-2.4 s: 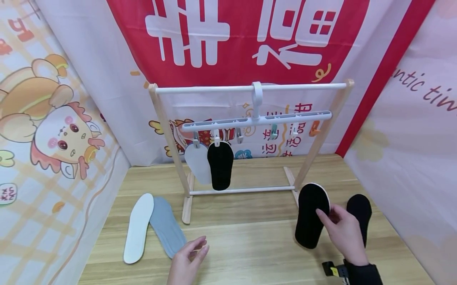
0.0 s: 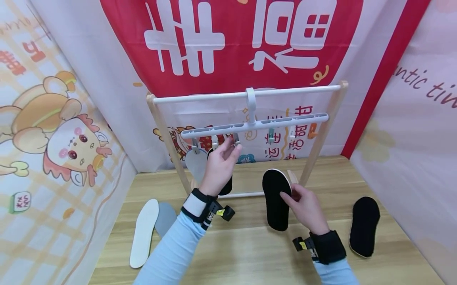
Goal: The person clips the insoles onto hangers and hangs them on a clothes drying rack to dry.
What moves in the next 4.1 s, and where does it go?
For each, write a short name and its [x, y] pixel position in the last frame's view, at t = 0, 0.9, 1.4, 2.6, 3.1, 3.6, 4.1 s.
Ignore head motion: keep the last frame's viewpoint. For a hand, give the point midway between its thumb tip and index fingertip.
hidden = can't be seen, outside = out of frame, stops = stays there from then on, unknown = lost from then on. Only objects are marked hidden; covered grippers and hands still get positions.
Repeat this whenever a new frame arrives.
black insole: [277, 199] [261, 190] [256, 189] [251, 184] [249, 183] [245, 180] [239, 178]
right hand: [280, 194] [262, 181] [257, 180] [251, 173] [250, 171] [247, 170] [240, 171]

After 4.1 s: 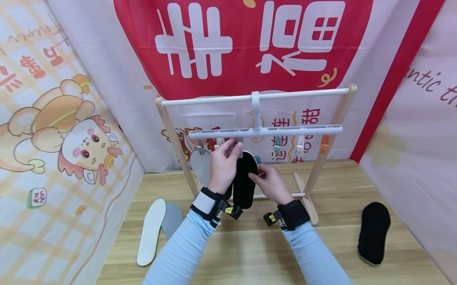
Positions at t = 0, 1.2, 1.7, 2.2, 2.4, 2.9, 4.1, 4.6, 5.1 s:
left hand: [236, 140] [231, 153] [219, 168] [206, 190] [197, 201] [182, 221] [206, 240] [212, 243] [214, 244]
right hand: [246, 173] [250, 172] [258, 174] [278, 184] [291, 194] [326, 219] [376, 221] [375, 219] [370, 221]

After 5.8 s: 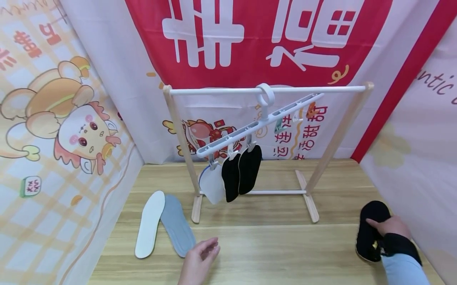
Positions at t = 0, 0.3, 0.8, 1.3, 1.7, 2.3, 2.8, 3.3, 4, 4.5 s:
black insole: [371, 230] [373, 229] [374, 223] [357, 222] [338, 224] [325, 229] [317, 228] [315, 226] [317, 227] [323, 228]
left hand: [216, 241] [213, 240] [201, 235] [199, 236] [204, 235] [214, 228] [227, 209] [250, 178] [276, 136] [287, 124]
right hand: [374, 221] [380, 216] [379, 211] [361, 212] [343, 214] [327, 215] [318, 213] [316, 212] stops

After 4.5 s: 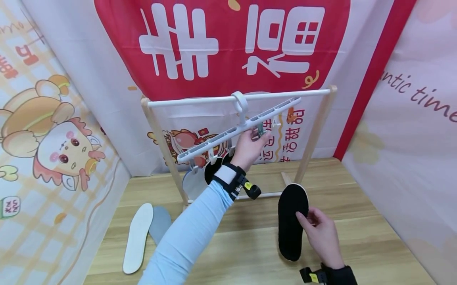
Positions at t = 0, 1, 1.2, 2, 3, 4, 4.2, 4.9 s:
black insole: [291, 222] [280, 211] [275, 206] [259, 196] [257, 195] [258, 194] stops
light gray clip hanger: [243, 127] [242, 131] [240, 132] [230, 133] [234, 134] [237, 134] stops
left hand: [264, 128] [259, 140] [257, 141] [247, 145] [250, 145] [253, 144] stops
right hand: [295, 211] [282, 200] [278, 197] [260, 187] [258, 186] [260, 185] stops

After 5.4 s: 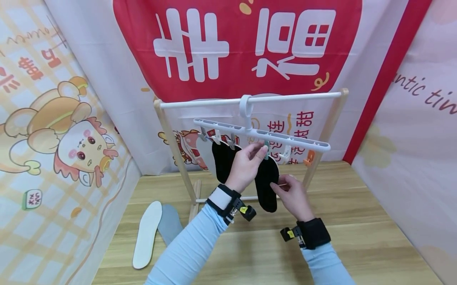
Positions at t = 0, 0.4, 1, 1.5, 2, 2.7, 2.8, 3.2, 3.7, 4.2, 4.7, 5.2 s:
black insole: [266, 184] [264, 181] [249, 176] stops
white insole: [147, 234] [147, 234] [147, 234] [147, 234] [147, 234] [147, 234] [147, 234] [147, 234] [147, 231] [147, 231] [150, 226] [164, 217]
left hand: [263, 144] [262, 146] [254, 151] [230, 172] [193, 198] [134, 224] [132, 225] [134, 223] [143, 222] [143, 219] [143, 210] [159, 201]
right hand: [269, 182] [267, 183] [282, 188] [295, 197] [302, 203] [304, 218] [304, 218] [303, 220] [298, 220] [287, 218] [287, 192] [282, 169]

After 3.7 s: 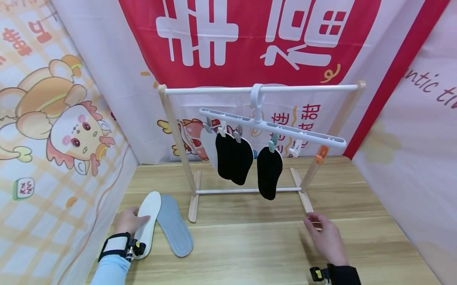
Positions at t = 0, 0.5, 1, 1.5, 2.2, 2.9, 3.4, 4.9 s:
white insole: [147, 224] [148, 224] [151, 219] [168, 212] [216, 212] [256, 206] [276, 200] [290, 190]
left hand: [142, 214] [141, 211] [142, 202] [159, 194] [206, 194] [244, 186] [264, 180] [276, 173]
right hand: [302, 216] [291, 213] [293, 187] [290, 165] [289, 143] [289, 140] [291, 140] [293, 139]

